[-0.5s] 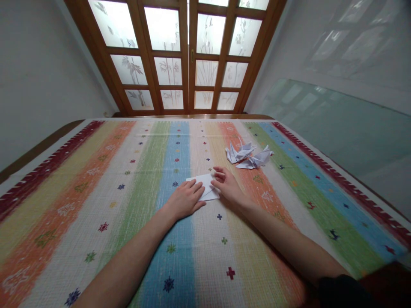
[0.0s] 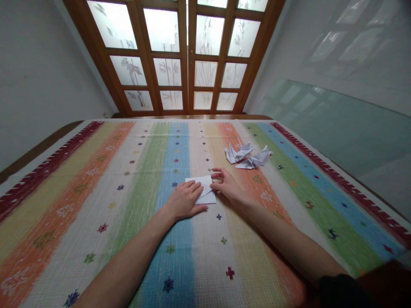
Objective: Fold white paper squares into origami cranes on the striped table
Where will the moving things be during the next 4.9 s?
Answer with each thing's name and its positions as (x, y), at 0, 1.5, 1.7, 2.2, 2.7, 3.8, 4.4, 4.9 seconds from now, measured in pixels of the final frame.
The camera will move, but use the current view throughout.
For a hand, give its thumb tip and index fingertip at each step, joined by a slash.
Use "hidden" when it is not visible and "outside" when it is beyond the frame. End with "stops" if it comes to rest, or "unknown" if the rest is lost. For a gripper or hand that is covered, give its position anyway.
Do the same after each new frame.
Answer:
left hand: (209, 210)/(205, 191) (203, 199)/(203, 186) (204, 201)/(203, 188) (202, 199)/(200, 196) (198, 192)/(196, 196) (203, 195)/(199, 173) (205, 196)/(201, 174) (200, 194)/(199, 174)
right hand: (212, 186)/(211, 172) (225, 195)/(216, 191) (225, 191)/(218, 189) (221, 189)/(218, 192) (218, 196)/(217, 197) (209, 197)/(199, 187) (208, 205)/(208, 202) (208, 198)/(211, 202)

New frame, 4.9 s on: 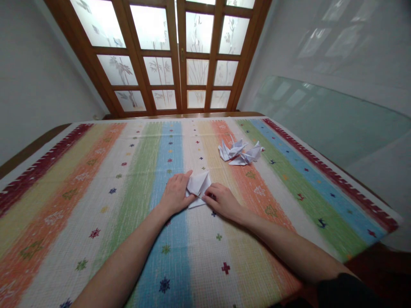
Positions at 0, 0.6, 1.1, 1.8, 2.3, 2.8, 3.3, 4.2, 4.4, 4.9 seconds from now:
folded white paper sheet: (198, 188) (198, 188) (201, 191) (201, 181) (201, 181) (201, 180) (201, 180) (195, 213) (195, 216) (194, 218)
left hand: (195, 193)/(193, 173) (190, 187)/(189, 172) (192, 187)/(192, 175) (199, 194)/(196, 195) (198, 191)/(195, 193) (196, 189)/(199, 189) (196, 191)/(205, 186) (193, 182)/(195, 173) (194, 180)/(196, 181) (187, 172)/(189, 181)
right hand: (203, 197)/(206, 200) (206, 198)/(202, 196) (211, 183)/(209, 185) (213, 183)/(210, 179) (208, 178)/(210, 180) (208, 182)/(202, 172) (206, 176)/(204, 167) (198, 193)/(199, 195) (198, 198)/(201, 197) (197, 200)/(201, 198)

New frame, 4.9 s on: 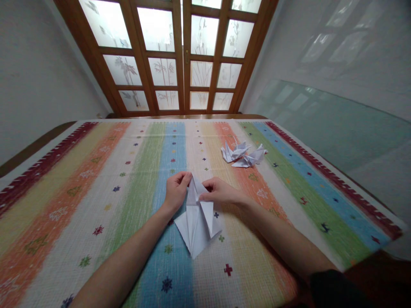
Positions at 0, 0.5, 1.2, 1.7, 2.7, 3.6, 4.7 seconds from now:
folded white paper sheet: (196, 218) (195, 213) (200, 200) (203, 198) (202, 182) (206, 183) (199, 182)
left hand: (190, 173)/(192, 182) (191, 172)/(190, 182) (197, 191)/(200, 193) (196, 192)/(199, 192) (199, 190)/(192, 166) (204, 199)/(199, 174) (201, 194)/(195, 173)
right hand: (200, 200)/(204, 199) (199, 199)/(201, 199) (205, 198)/(200, 197) (205, 236)/(197, 222) (212, 177)/(210, 177) (218, 178)/(217, 175) unknown

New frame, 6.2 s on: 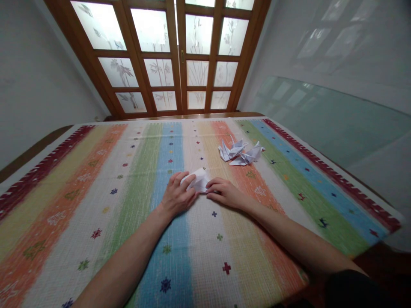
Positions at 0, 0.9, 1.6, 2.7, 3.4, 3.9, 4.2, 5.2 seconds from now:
folded white paper sheet: (197, 181) (196, 175) (198, 177) (200, 182) (200, 179) (199, 176) (197, 172) (195, 181)
left hand: (197, 192)/(193, 194) (193, 182)/(186, 162) (195, 182)/(189, 169) (195, 186)/(198, 186) (198, 187)/(193, 192) (194, 186)/(193, 188) (194, 186)/(194, 188) (191, 181)/(194, 175)
right hand: (206, 195)/(206, 196) (208, 190)/(196, 188) (207, 189)/(202, 188) (209, 184)/(202, 172) (206, 181)/(205, 182) (208, 181)/(208, 171) (200, 179)/(201, 167) (201, 186)/(195, 185)

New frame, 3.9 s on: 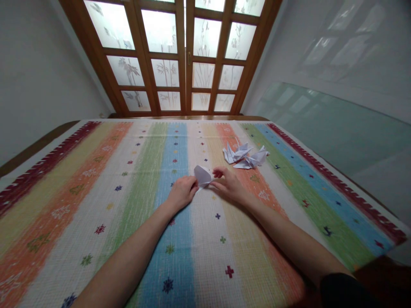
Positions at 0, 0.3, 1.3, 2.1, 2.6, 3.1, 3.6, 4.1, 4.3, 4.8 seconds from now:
folded white paper sheet: (202, 177) (200, 173) (199, 182) (198, 181) (199, 182) (202, 183) (205, 197) (204, 194) stops
left hand: (197, 187)/(196, 188) (197, 187)/(197, 189) (194, 181)/(197, 176) (200, 191)/(197, 176) (203, 206)/(199, 177) (199, 193)/(200, 179) (199, 194)/(200, 196) (197, 187)/(193, 191) (197, 186)/(192, 190) (198, 188)/(203, 185)
right hand: (211, 183)/(213, 173) (203, 180)/(205, 168) (204, 187)/(198, 186) (205, 184)/(200, 176) (203, 188)/(200, 179) (211, 182)/(206, 184) (213, 195)/(208, 194) (209, 186)/(213, 191) (209, 185)/(213, 189) (210, 184)/(213, 187)

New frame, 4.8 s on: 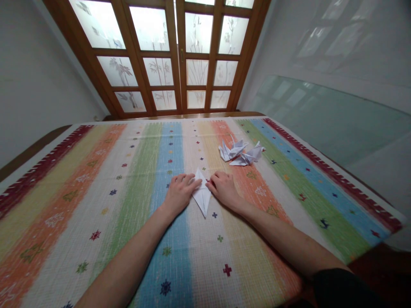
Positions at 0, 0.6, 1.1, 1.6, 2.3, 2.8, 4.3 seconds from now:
left hand: (195, 188)/(200, 184) (199, 195)/(204, 189) (193, 187)/(191, 188) (192, 182)/(190, 185) (194, 183)/(196, 185) (189, 187)/(196, 188) (189, 184)/(192, 186)
right hand: (207, 182)/(210, 185) (208, 185)/(209, 185) (208, 185)/(209, 187) (208, 182)/(212, 181) (208, 182)/(208, 181) (210, 188)/(203, 191) (208, 184)/(205, 183)

